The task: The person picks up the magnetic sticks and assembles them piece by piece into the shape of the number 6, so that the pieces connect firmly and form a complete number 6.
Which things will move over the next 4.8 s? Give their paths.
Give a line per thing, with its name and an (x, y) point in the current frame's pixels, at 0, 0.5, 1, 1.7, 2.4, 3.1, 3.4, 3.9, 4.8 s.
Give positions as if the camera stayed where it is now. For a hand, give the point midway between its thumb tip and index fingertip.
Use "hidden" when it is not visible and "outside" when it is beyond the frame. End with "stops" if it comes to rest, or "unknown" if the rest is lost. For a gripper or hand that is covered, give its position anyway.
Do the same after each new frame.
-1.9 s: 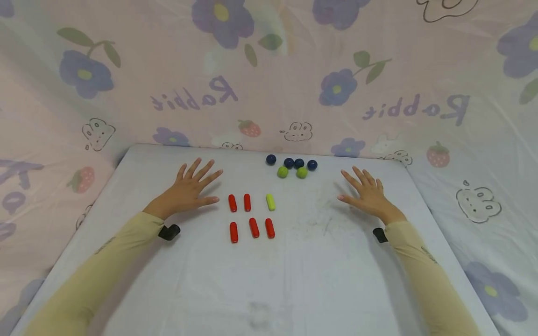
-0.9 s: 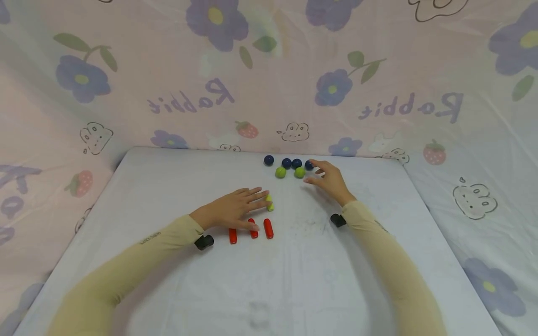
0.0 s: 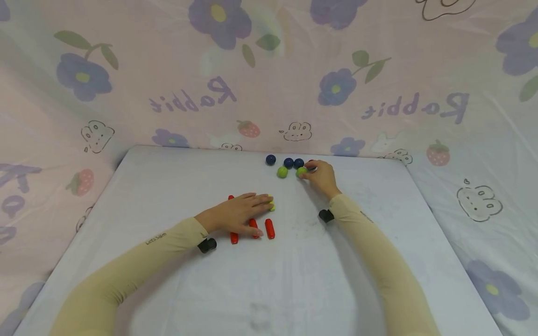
green magnetic ball: (301, 173) (302, 173) (304, 176) (316, 188) (318, 195) stops
right hand: (305, 171) (305, 171) (307, 174) (319, 187) (323, 194) stops

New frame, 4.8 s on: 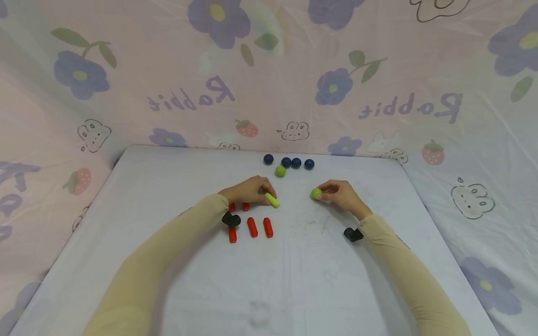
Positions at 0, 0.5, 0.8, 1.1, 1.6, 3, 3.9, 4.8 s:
yellow-green magnetic stick: (272, 200) (286, 193) (291, 190) (298, 190) (303, 191) stops
left hand: (275, 202) (289, 195) (295, 192) (301, 191) (307, 192) (301, 186) (285, 169) (284, 171)

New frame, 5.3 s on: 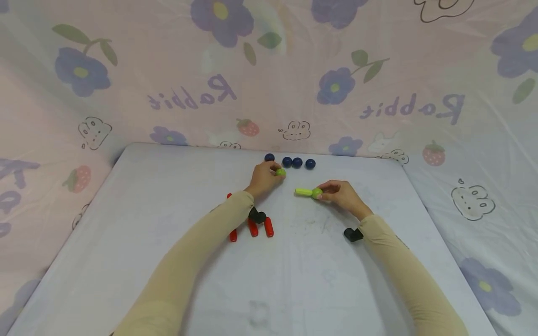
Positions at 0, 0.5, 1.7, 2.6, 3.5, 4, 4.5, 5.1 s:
green magnetic ball: (281, 173) (285, 180) (290, 190) stops
left hand: (285, 173) (290, 180) (294, 192) (294, 192) (264, 184) (247, 195) (248, 200) (249, 200)

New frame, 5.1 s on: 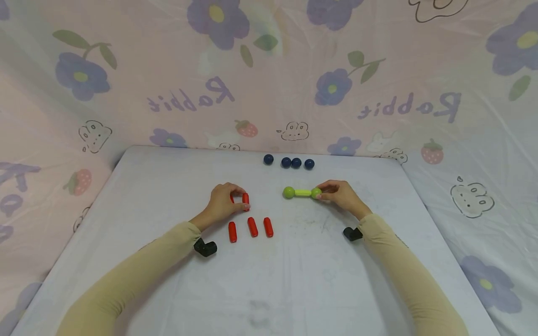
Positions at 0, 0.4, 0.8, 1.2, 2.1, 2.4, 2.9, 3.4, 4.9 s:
red magnetic stick: (245, 202) (248, 201) (250, 201) (254, 197) (274, 201) (282, 205) (287, 207) stops
left hand: (249, 200) (250, 200) (254, 198) (258, 195) (278, 197) (285, 201) (290, 204) stops

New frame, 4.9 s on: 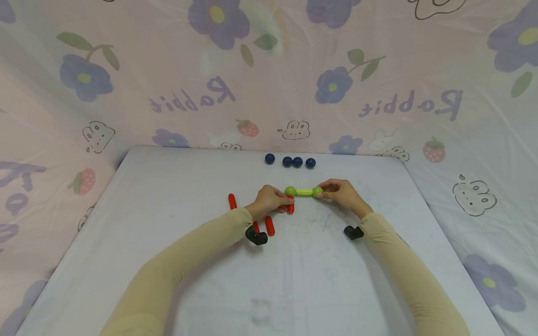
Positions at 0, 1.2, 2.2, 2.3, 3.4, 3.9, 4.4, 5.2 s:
dark blue magnetic ball: (310, 163) (310, 163) (310, 163) (310, 164) (312, 161) (311, 162) (303, 189) (293, 220)
right hand: (321, 192) (322, 160) (314, 159) (314, 159) (315, 158) (315, 158) (306, 187) (296, 219)

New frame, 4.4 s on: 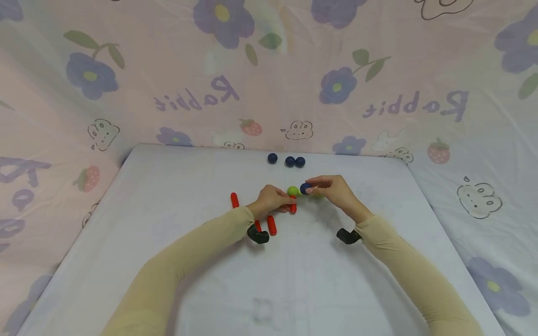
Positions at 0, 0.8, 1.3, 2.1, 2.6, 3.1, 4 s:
dark blue magnetic ball: (305, 189) (295, 219) stops
left hand: (296, 202) (297, 203) (297, 202) (296, 203) (271, 188) (238, 192) (239, 198)
right hand: (309, 187) (298, 219) stops

